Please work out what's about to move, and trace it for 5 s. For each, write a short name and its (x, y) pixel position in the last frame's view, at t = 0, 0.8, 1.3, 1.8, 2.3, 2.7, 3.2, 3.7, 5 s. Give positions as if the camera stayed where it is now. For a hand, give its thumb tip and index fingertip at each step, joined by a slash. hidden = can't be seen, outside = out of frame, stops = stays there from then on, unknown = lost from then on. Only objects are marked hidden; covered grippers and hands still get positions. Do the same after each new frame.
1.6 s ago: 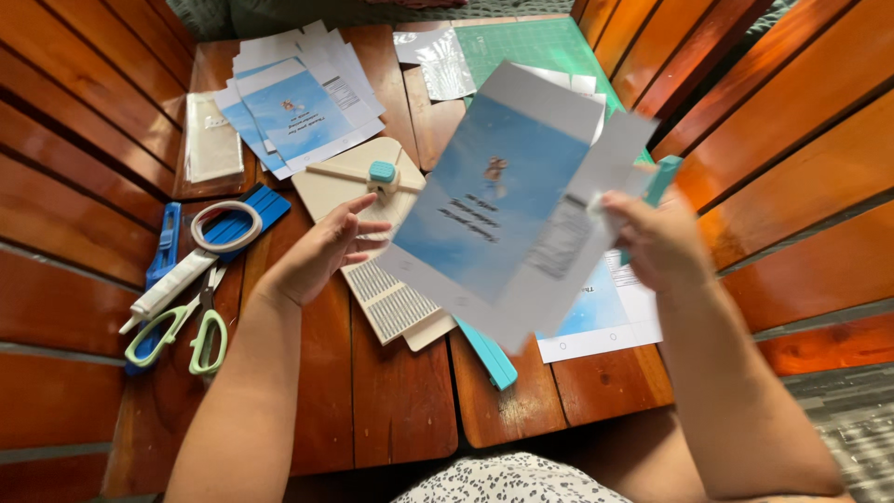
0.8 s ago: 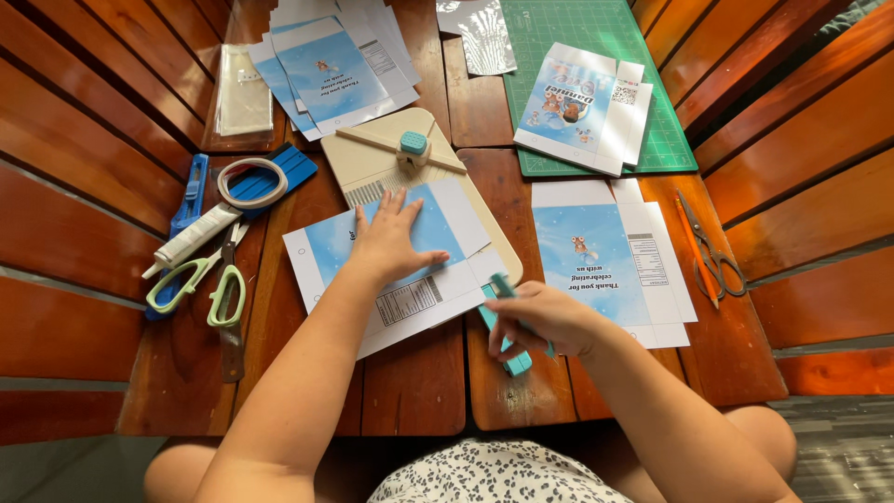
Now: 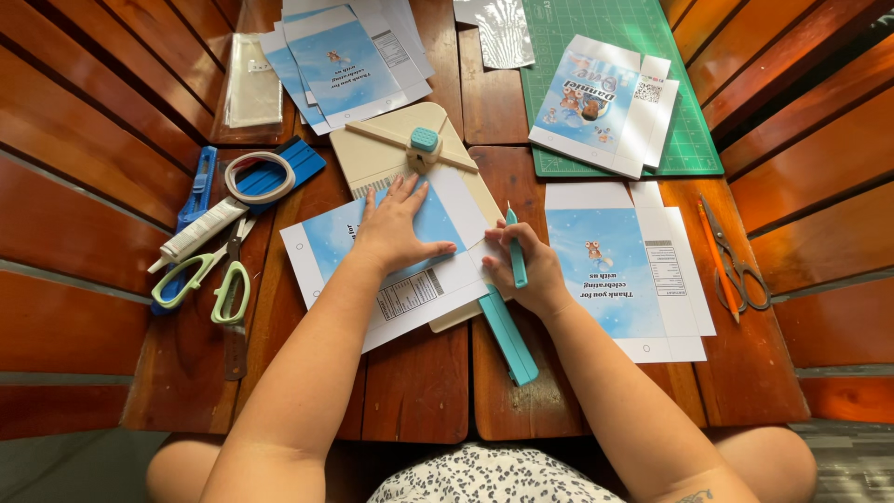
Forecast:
teal scoring tool: (515, 249) (515, 249) (516, 250) (516, 252) (517, 252) (516, 250) (536, 233) (471, 170) (452, 163)
right hand: (481, 260)/(502, 246) (483, 259)/(505, 251) (484, 260)/(505, 252) (481, 263)/(504, 252) (482, 262)/(506, 253) (482, 262)/(506, 253) (518, 223)/(518, 221) (456, 165)/(448, 164) (439, 160)/(434, 165)

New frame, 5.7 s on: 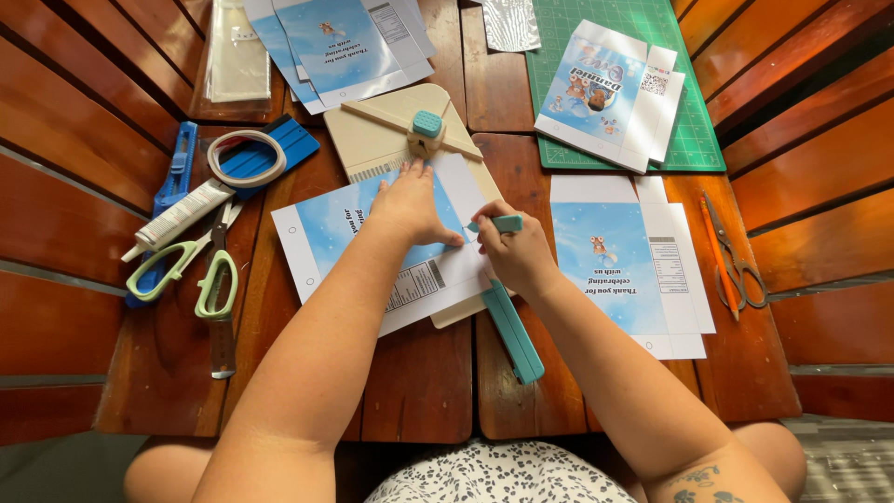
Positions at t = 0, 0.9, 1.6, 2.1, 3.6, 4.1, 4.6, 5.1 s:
blue and white printed box template: (384, 242) (390, 243) (407, 285) (400, 261) stops
teal scoring tool: (497, 225) (547, 255) (528, 263) (512, 247) stops
left hand: (465, 242)/(427, 170) (467, 241)/(427, 171) (468, 253)/(442, 189) (455, 225)/(425, 162) (456, 232)/(424, 159) (456, 232)/(424, 158) unknown
right hand: (482, 221)/(474, 223) (528, 247)/(513, 257) (493, 272)/(515, 264) (482, 258)/(500, 246) stops

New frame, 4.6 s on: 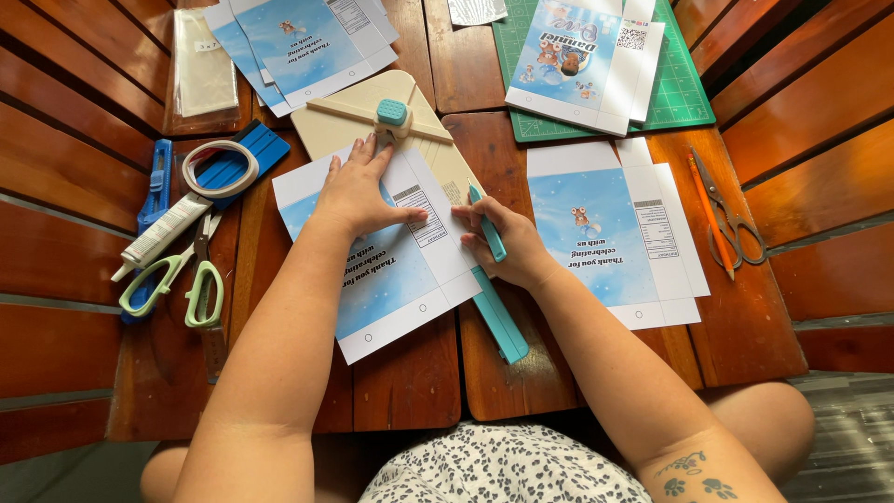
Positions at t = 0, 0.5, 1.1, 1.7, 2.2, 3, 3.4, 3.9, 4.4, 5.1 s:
blue and white printed box template: (377, 249) (377, 249) (375, 255) (375, 256) (374, 254) (375, 248) (376, 248) (400, 255) (413, 252) (417, 252)
teal scoring tool: (486, 225) (487, 225) (441, 144) (432, 147) (432, 153) (507, 264) (517, 271) (494, 231) (517, 227) (523, 223)
right hand: (461, 236)/(475, 227) (459, 238)/(476, 227) (427, 140)/(415, 135) (420, 145)/(411, 144) (422, 152)/(414, 155) (494, 258)/(479, 263) (501, 264)/(486, 268) (464, 245)/(484, 233) (482, 246)/(508, 231) (486, 247)/(512, 226)

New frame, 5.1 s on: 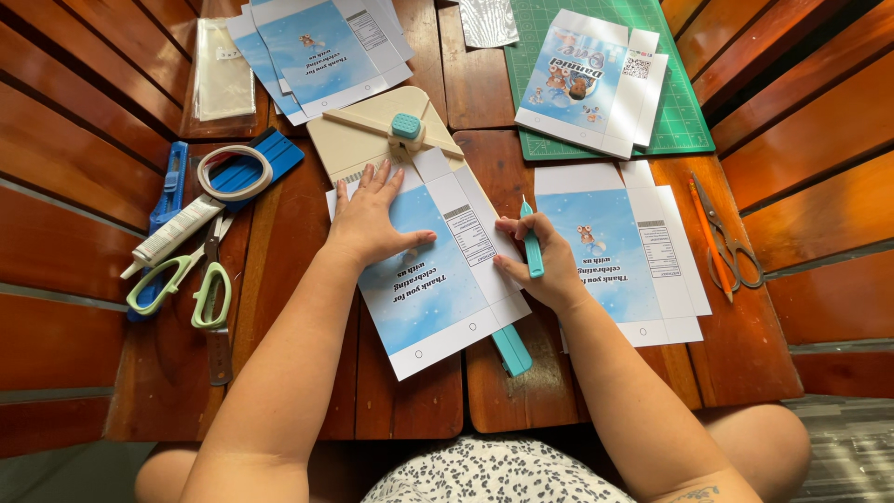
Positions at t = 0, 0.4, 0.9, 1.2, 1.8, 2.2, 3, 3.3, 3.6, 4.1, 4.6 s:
teal scoring tool: (531, 239) (529, 240) (529, 240) (529, 239) (538, 229) (479, 174) (456, 178) (454, 179) (457, 189) (509, 273) (547, 336)
right hand: (494, 260)/(520, 241) (492, 261)/(518, 242) (492, 261)/(518, 243) (493, 259)/(519, 242) (509, 232)/(525, 221) (464, 164)/(449, 163) (444, 178)/(432, 177) (441, 178)/(430, 179) (442, 188)/(436, 189) (493, 269)/(483, 268) (528, 327)/(514, 330)

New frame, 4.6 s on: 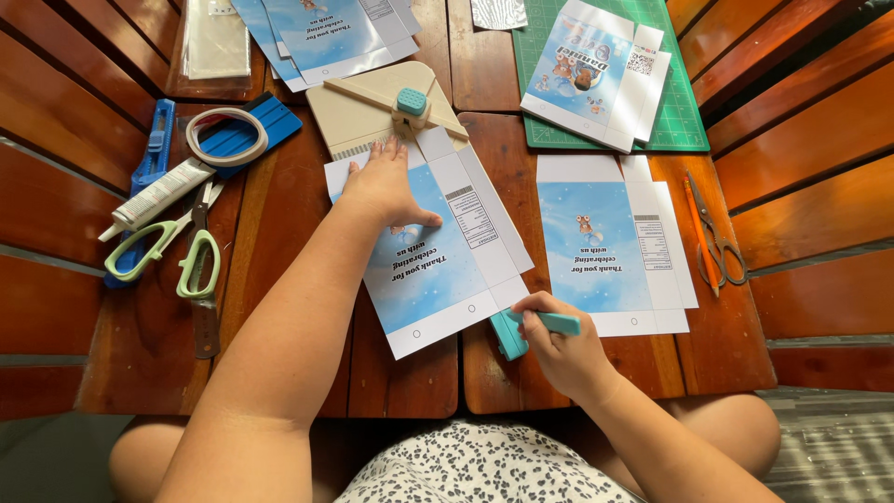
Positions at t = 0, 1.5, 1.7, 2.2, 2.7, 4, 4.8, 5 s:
blue and white printed box template: (426, 239) (373, 223) stops
teal scoring tool: (545, 321) (503, 228) stops
left hand: (442, 221)/(401, 149) (439, 205)/(408, 143) (440, 203)/(409, 141) (442, 202)/(410, 141) (442, 202)/(410, 140) (439, 202)/(410, 141) (440, 202)/(410, 140) (446, 218)/(411, 140)
right hand: (528, 311)/(512, 314) (472, 236)/(483, 222) (475, 235)/(485, 223) (476, 235)/(486, 226) stops

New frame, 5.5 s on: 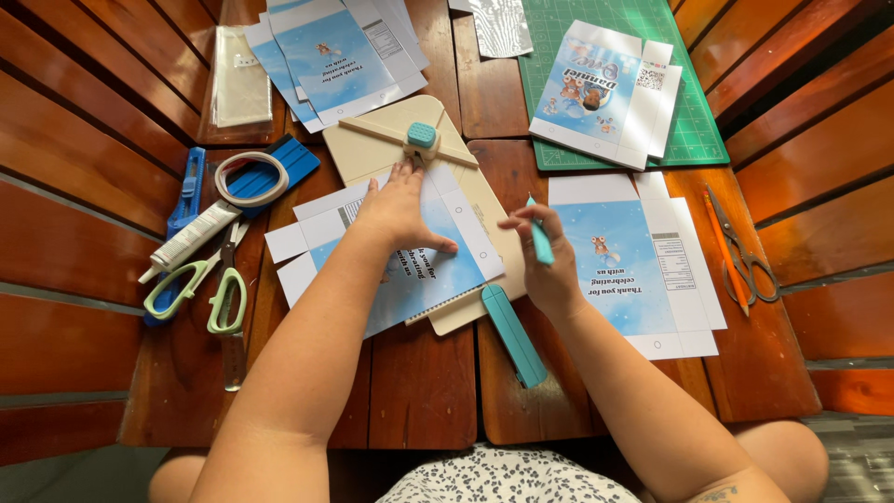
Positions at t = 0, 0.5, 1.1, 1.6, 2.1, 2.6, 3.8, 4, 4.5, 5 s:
blue and white printed box template: (391, 253) (388, 254) (388, 254) (386, 253) (384, 248) (385, 248) (355, 58) (340, 34) (322, 19) (322, 19)
teal scoring tool: (538, 232) (460, 161) (458, 162) (454, 162) (482, 213) (526, 283) (450, 91) (410, 83) (574, 148) (708, 215)
left hand: (462, 250)/(421, 169) (459, 250)/(419, 171) (458, 250)/(419, 171) (460, 249)/(420, 170) (460, 248)/(419, 169) (460, 247)/(418, 169) (329, 198)/(311, 183) (345, 201)/(326, 186) (368, 206)/(342, 193) (370, 211)/(340, 193)
right hand: (522, 220)/(517, 218) (446, 157)/(438, 157) (445, 159)/(436, 160) (442, 158)/(434, 161) (468, 210)/(461, 214) (512, 277)/(501, 283) (429, 87)/(445, 80) (390, 69)/(408, 67) (546, 166)/(561, 165) (651, 249)/(698, 242)

